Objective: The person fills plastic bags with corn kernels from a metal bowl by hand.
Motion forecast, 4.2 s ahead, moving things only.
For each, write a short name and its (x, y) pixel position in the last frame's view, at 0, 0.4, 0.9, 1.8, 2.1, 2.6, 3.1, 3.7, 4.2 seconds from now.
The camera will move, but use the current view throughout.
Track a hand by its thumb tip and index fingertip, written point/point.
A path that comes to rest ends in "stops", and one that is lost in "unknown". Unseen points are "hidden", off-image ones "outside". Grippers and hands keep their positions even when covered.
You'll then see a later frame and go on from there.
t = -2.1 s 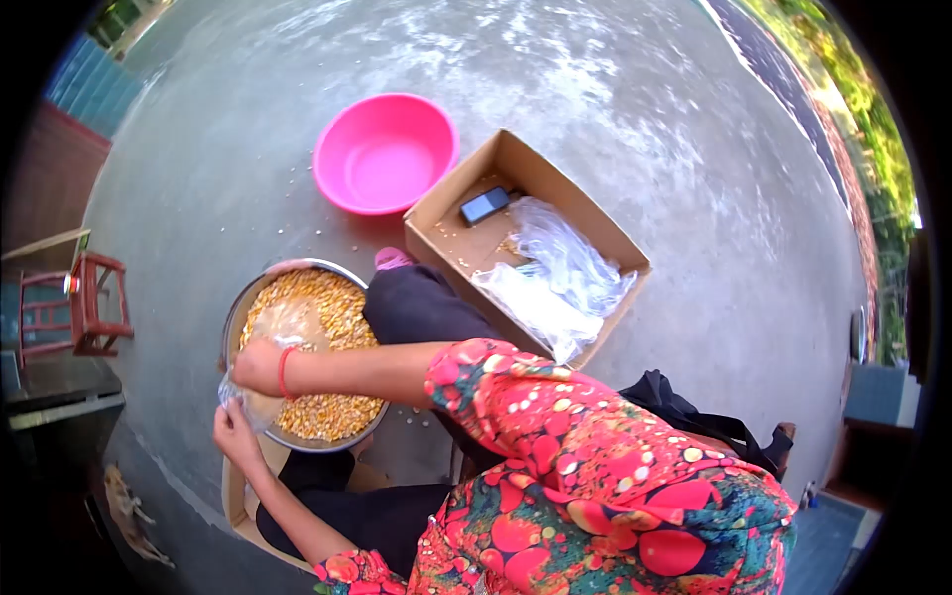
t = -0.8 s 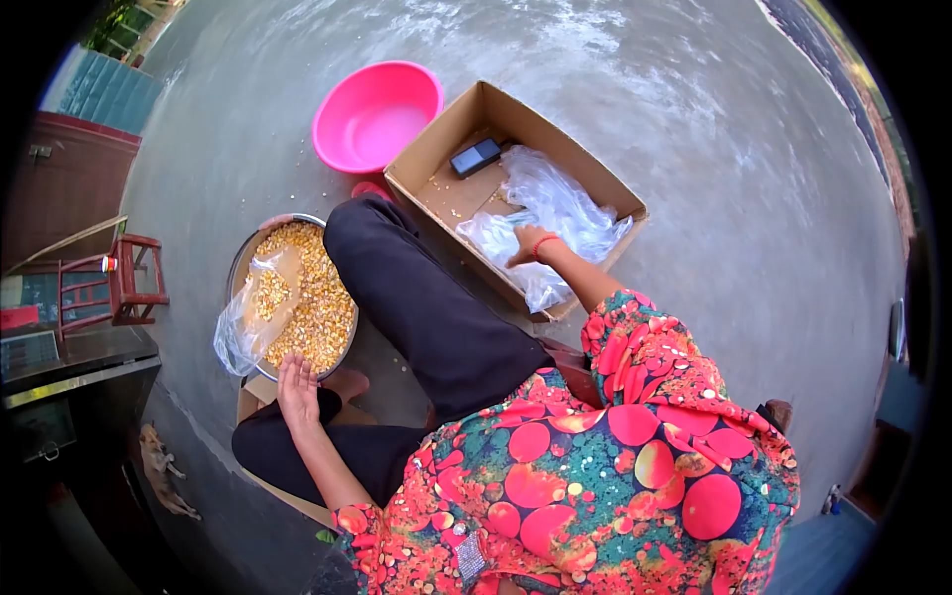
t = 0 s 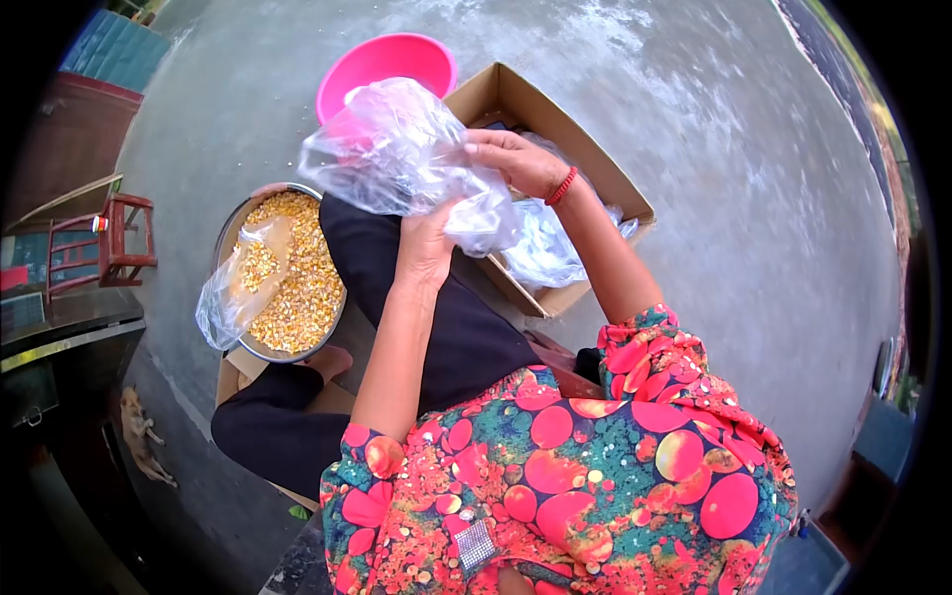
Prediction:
bunch of empty clear plastic bags: (406, 161) (435, 177) (429, 173) (411, 176) (409, 178) (425, 180) (429, 184) (421, 172) (421, 174)
left hand: (461, 194)/(456, 171) (467, 197)/(466, 187) (462, 191)/(464, 188) (422, 176)/(431, 171) (429, 180)/(432, 175) (442, 185)/(445, 177) (443, 185)/(429, 168) (461, 182)/(453, 166) (437, 185)/(421, 169)
right hand: (473, 147)/(453, 146) (591, 215)/(597, 207) (516, 173)/(512, 160) (510, 221)/(501, 206) (509, 210)/(510, 192) (483, 218)/(467, 213) (570, 216)/(570, 211) (471, 183)/(452, 180) (542, 245)/(539, 240)

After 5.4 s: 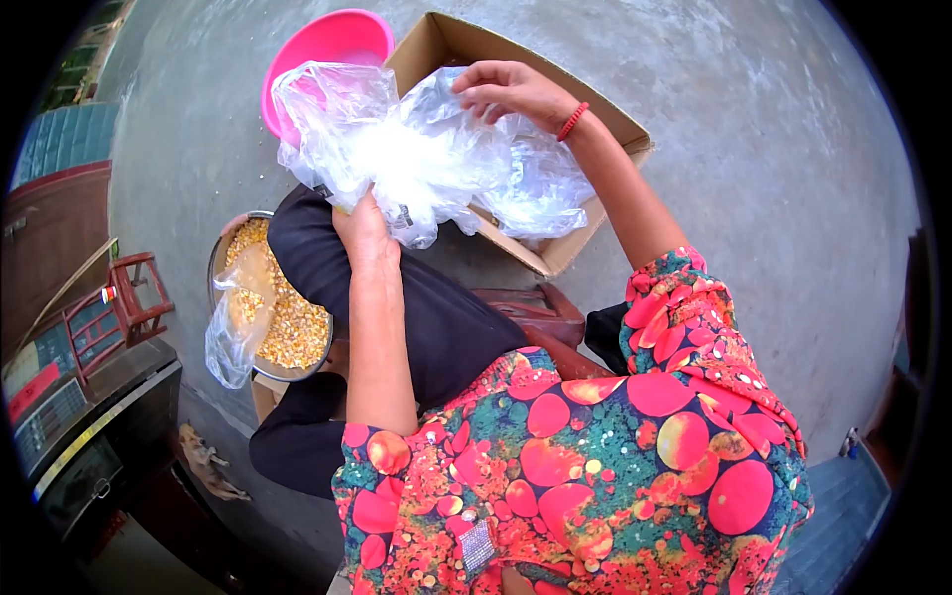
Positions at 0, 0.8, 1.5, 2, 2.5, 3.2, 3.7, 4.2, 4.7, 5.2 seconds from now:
bunch of empty clear plastic bags: (390, 152) (384, 155) (377, 154) (375, 154) (395, 146) (385, 141) (388, 153) (393, 177) (417, 196) (539, 169)
left hand: (362, 164)/(361, 159) (366, 174)/(352, 161) (378, 167)/(362, 157) (375, 169)/(359, 159) (388, 165)/(375, 152) (377, 164)/(354, 151) (371, 174)/(351, 162) (395, 178)/(377, 158) (406, 188)/(387, 162) (442, 203)/(443, 186)
right hand: (471, 105)/(461, 102) (497, 120)/(481, 121) (484, 147)/(478, 149) (570, 182)/(566, 180) (453, 137)/(425, 123) (522, 236)/(515, 238) (512, 99)/(500, 80) (424, 209)/(391, 156) (431, 191)/(413, 163) (586, 203)/(584, 178)

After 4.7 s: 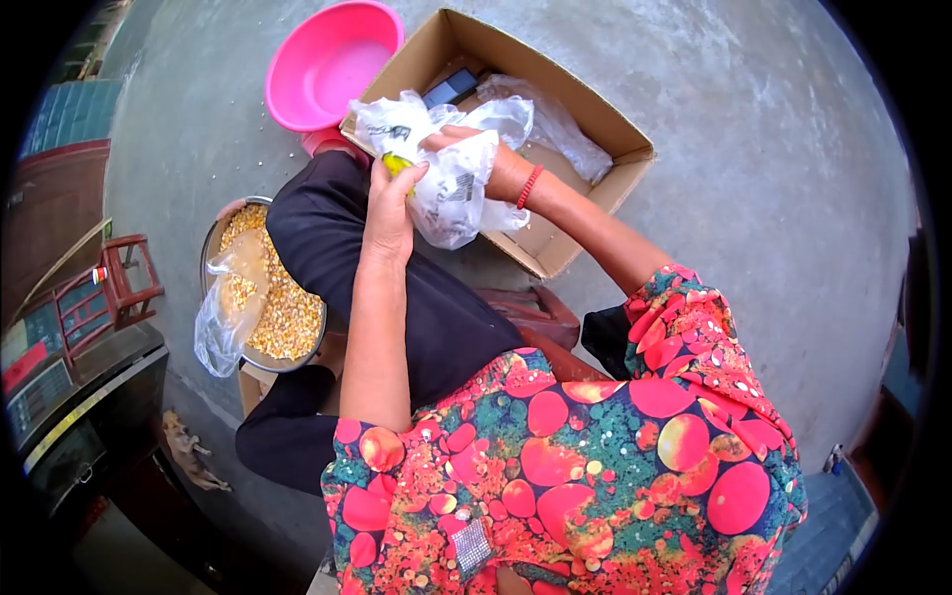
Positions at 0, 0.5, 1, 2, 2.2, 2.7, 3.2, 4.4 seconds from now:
bunch of empty clear plastic bags: (442, 161) (547, 169) (521, 169) (483, 202) stops
left hand: (421, 167)/(402, 144) (452, 189)/(454, 173) (451, 192)/(454, 179) (498, 215)/(509, 187) (495, 230)/(498, 199) (375, 292)/(392, 280) (376, 308)/(378, 295) (380, 309)/(390, 316)
right hand: (443, 175)/(428, 146) (589, 207)/(587, 183) (535, 137)/(517, 125) (368, 122)/(355, 111) (301, 180)/(296, 171) (326, 186)/(326, 186) (324, 192)/(327, 194) (314, 204)/(320, 206)

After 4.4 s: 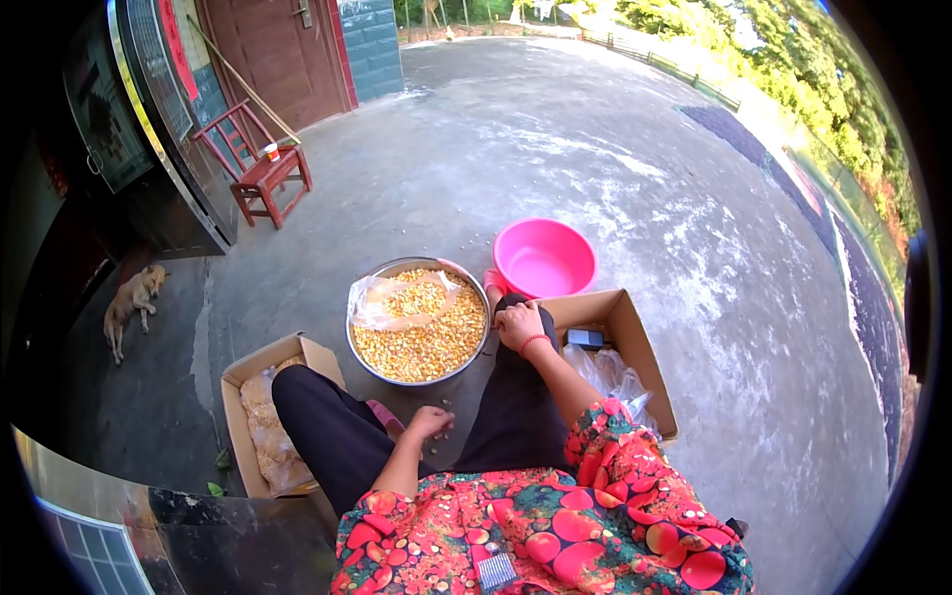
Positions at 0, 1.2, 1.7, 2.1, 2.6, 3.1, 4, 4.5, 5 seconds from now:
left hand: (452, 413)/(450, 424) (442, 415)/(447, 414) (443, 414)/(447, 413) (441, 414)/(446, 412) (437, 411)/(443, 409) (402, 372)/(408, 372) (349, 287)/(358, 275) (356, 298)/(358, 284) (361, 297)/(363, 280)
right hand: (502, 323)/(501, 327) (489, 325)/(490, 329) (493, 326)/(492, 329) (492, 326)/(491, 330) (485, 329)/(484, 331) (487, 332)/(486, 334) (438, 347)/(431, 338) (419, 351)/(422, 347) (412, 321)/(411, 330)

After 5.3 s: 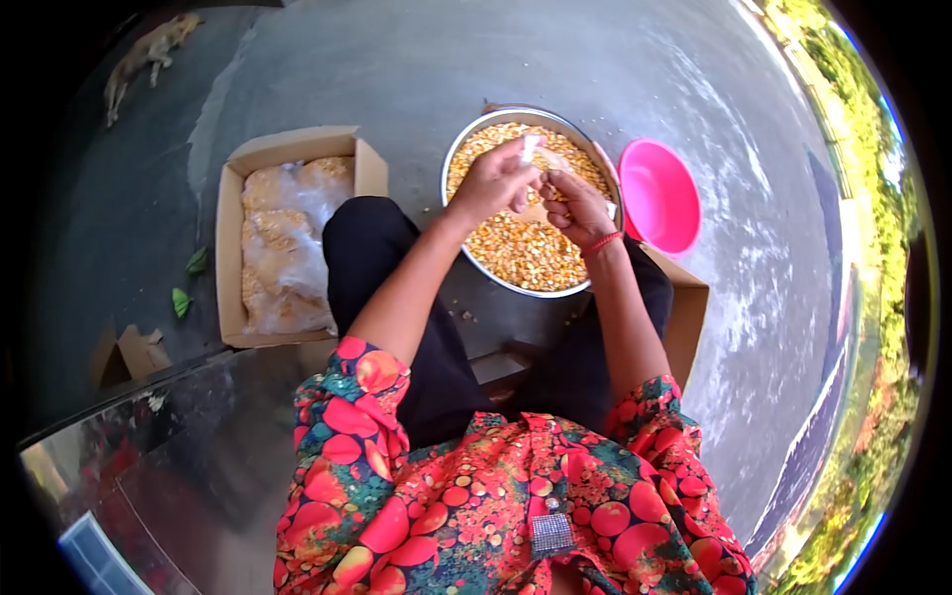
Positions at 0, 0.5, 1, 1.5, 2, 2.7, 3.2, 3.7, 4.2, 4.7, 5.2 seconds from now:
clear plastic bag partly filled with corn: (550, 178) (552, 176) (561, 185) (561, 185) (561, 185) (561, 185) (561, 185) (564, 195) (562, 190) (559, 185) (545, 175)
left hand: (534, 171)/(544, 141) (532, 174)/(542, 143) (499, 140)/(497, 128) unknown
right hand: (553, 173)/(544, 179) (573, 158)/(574, 148) (550, 251)/(547, 245) (551, 267)/(549, 260) (552, 269)/(550, 261) (555, 268)/(552, 260) (541, 257)/(540, 246) (527, 252)/(531, 247) (568, 216)/(565, 222) (577, 217)/(571, 224) (556, 160)/(557, 146)

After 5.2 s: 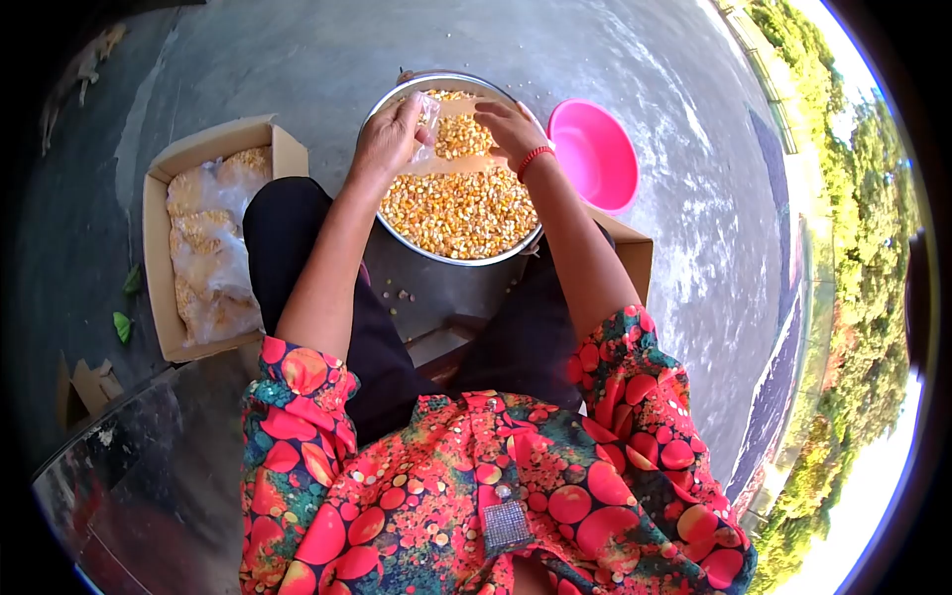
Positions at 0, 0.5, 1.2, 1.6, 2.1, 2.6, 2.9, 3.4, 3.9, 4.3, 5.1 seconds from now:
left hand: (416, 94)/(428, 117) (422, 91)/(435, 102) (437, 93)/(420, 61) (426, 110)/(415, 57) (422, 100)/(401, 64) (430, 119)/(424, 117) (422, 124)/(415, 128) (426, 116)/(424, 115) (420, 110)/(420, 109) (411, 110)/(415, 112) (419, 115)/(424, 116)
right hand: (477, 121)/(478, 107) (505, 155)/(517, 117) (506, 152)/(529, 100) (499, 169)/(518, 115) (497, 174)/(496, 147) (436, 224)/(421, 213) (438, 221)/(432, 213) (460, 201)/(464, 199) (498, 178)/(490, 182) (488, 162)/(479, 175) (476, 206)/(474, 201)

